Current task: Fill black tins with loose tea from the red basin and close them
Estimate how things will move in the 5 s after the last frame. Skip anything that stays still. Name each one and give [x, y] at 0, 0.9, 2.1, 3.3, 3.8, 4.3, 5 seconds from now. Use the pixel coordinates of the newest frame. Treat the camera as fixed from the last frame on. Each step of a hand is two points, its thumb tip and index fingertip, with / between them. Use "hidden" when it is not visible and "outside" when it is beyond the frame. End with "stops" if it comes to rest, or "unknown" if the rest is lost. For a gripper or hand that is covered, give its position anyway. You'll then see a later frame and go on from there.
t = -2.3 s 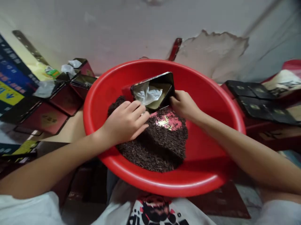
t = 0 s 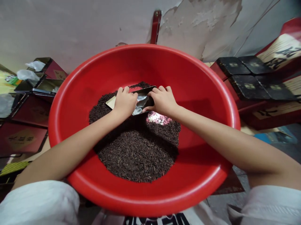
black and red tea tin: [142, 104] [143, 109] hidden [143, 106] [145, 106] [140, 101] [135, 97]
clear plastic liner bag: [140, 104] [143, 102] [144, 92] hidden hidden [159, 96] [147, 90]
left hand: [138, 102]/[134, 100] [130, 93]/[132, 97] unknown
right hand: [143, 107]/[149, 97] [159, 79]/[157, 87] [152, 98]/[149, 97] unknown

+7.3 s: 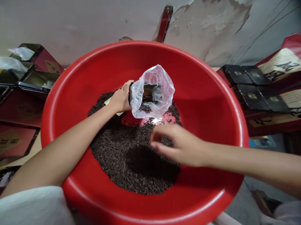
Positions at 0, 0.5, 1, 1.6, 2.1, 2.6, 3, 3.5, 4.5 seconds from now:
clear plastic liner bag: [152, 92] [154, 92] [154, 94] [151, 96] [151, 84] [150, 80] [156, 96] [155, 96] [148, 95]
handful of loose dark tea: [152, 110] [148, 134] [145, 157] [157, 95] hidden hidden hidden [134, 149] [158, 95]
right hand: [152, 141]/[151, 143] [136, 148]/[145, 136] [137, 159]/[136, 155] [148, 81]/[146, 82] [154, 142]/[151, 142] [150, 126]/[155, 123] [128, 141]/[130, 128] [134, 164]/[131, 153] [150, 79]/[147, 83]

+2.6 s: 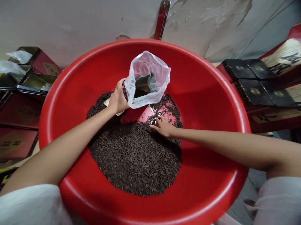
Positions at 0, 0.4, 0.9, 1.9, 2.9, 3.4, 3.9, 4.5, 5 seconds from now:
black and red tea tin: [136, 92] [140, 101] [139, 101] [135, 100] [137, 100] [138, 99] stops
clear plastic liner bag: [147, 79] [154, 95] [153, 95] [146, 95] [151, 89] [154, 86] [157, 92] stops
handful of loose dark tea: hidden hidden [133, 149] [155, 94] hidden hidden hidden [136, 149] [146, 141]
left hand: [135, 101]/[130, 81] [132, 105]/[135, 84] [132, 105]/[133, 84] [134, 103]/[134, 84] unknown
right hand: [149, 125]/[155, 122] [127, 141]/[129, 128] [133, 164]/[130, 153] [145, 78]/[143, 83] [130, 119]/[132, 117] unknown

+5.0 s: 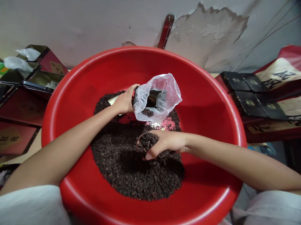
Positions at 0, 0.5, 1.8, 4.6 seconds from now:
black and red tea tin: [142, 103] [139, 102] [140, 94] [147, 104]
clear plastic liner bag: [158, 97] [157, 98] [146, 77] [151, 96]
handful of loose dark tea: [147, 142] [165, 105] hidden hidden
left hand: [138, 106]/[139, 86] [139, 110]/[139, 87] [137, 103]/[130, 80] [148, 139]/[139, 121]
right hand: [149, 161]/[144, 153] [178, 81]/[157, 90] [148, 156]/[152, 156] [151, 114]/[148, 101]

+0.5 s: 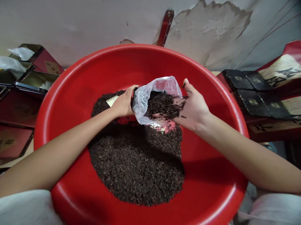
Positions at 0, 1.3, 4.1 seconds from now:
black and red tea tin: [138, 103] [139, 94] [147, 105]
clear plastic liner bag: [156, 98] [145, 77] [150, 96]
left hand: [138, 111]/[138, 88] [136, 104]/[128, 80] [147, 141]/[139, 122]
right hand: [178, 81]/[156, 90] [147, 160]/[152, 158] [150, 116]/[147, 102]

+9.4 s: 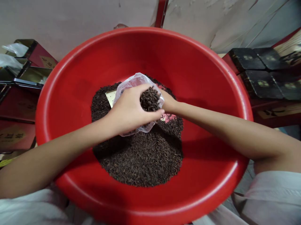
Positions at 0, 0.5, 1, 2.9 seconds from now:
black and red tea tin: [135, 104] [136, 103] [131, 108] hidden
clear plastic liner bag: [136, 101] [137, 98] [129, 107] hidden
left hand: [161, 108]/[155, 96] [174, 164]/[173, 160] [159, 153]/[151, 125] [179, 148]/[178, 146]

